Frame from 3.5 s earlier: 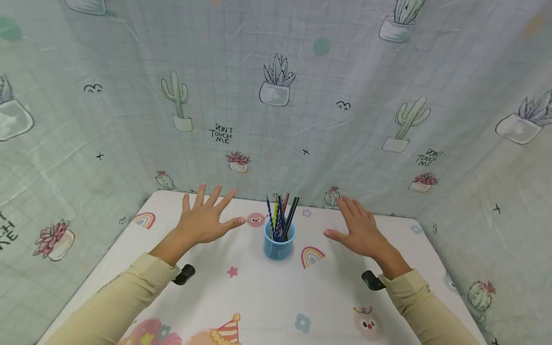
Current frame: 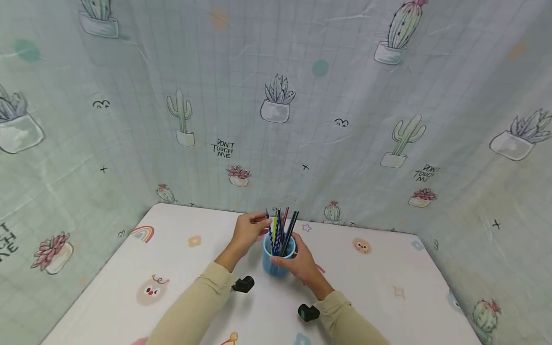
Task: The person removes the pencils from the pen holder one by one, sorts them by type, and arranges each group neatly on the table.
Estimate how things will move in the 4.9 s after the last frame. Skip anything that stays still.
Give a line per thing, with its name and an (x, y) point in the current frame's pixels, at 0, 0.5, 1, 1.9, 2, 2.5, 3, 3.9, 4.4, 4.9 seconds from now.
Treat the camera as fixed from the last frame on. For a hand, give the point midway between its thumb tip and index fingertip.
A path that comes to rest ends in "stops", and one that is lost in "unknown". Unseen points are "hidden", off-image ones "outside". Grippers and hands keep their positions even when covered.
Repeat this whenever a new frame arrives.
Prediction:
blue patterned pencil: (270, 233) (271, 232) (266, 226) (247, 209) (244, 210) (226, 215) (214, 225) (198, 247) (191, 257) (189, 261)
left hand: (266, 218) (268, 215) (261, 204) (242, 183) (238, 183) (226, 189) (218, 201) (203, 228) (199, 236) (195, 242)

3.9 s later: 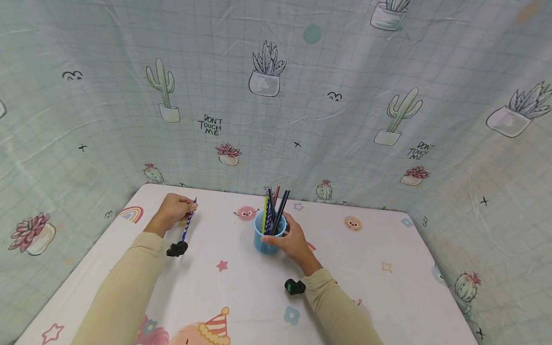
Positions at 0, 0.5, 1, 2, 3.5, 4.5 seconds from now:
blue patterned pencil: (187, 225) (180, 235) (178, 239) stops
left hand: (193, 207) (189, 215) (186, 220) (184, 223) (236, 211) (266, 222)

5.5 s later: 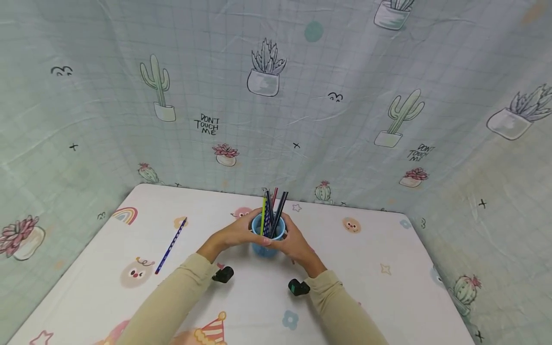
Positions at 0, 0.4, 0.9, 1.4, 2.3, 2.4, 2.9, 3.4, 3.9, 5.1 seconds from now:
black pencil: (279, 214) (279, 214) (279, 214) (279, 216) (288, 205) (291, 199) (305, 190) (316, 201) (319, 214) (316, 231)
right hand: (267, 226) (276, 217) (280, 205) (277, 204) (287, 189) (290, 184) (305, 172) (313, 181) (314, 194) (311, 213)

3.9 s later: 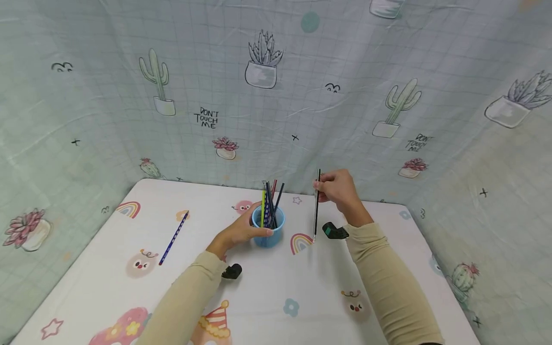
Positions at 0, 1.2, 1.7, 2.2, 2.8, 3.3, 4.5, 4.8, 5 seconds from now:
black pencil: (317, 204) (315, 221) (314, 228) (312, 234) (309, 238) stops
right hand: (313, 185) (310, 204) (309, 211) (307, 217) (305, 223) (304, 226) (306, 224) (303, 221) (300, 220)

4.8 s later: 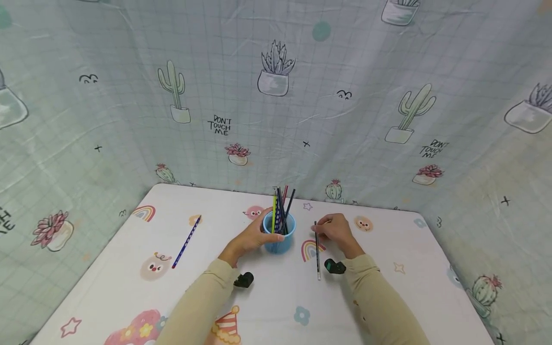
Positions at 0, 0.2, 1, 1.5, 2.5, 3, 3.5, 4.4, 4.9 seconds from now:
neon yellow pencil: (274, 215) (274, 215) (274, 215) (274, 215) (274, 215) (274, 215) (273, 216) (262, 195) (247, 196)
left hand: (279, 222) (279, 222) (279, 222) (279, 222) (279, 222) (274, 207) (272, 202) (259, 181) (247, 181)
right hand: (314, 228) (311, 227) (292, 230) (276, 227) stops

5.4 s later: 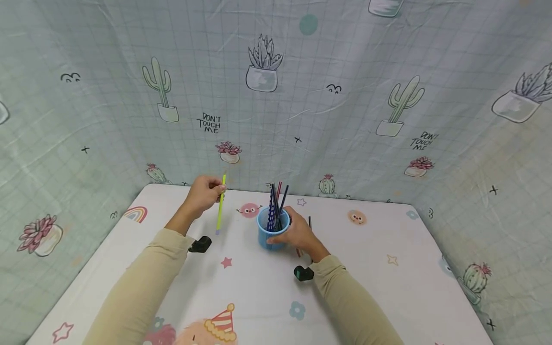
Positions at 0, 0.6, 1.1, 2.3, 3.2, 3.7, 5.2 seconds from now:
neon yellow pencil: (222, 203) (204, 219) (192, 232) (182, 242) stops
left hand: (223, 187) (207, 202) (197, 215) (187, 229) (185, 227) (196, 223) (267, 217)

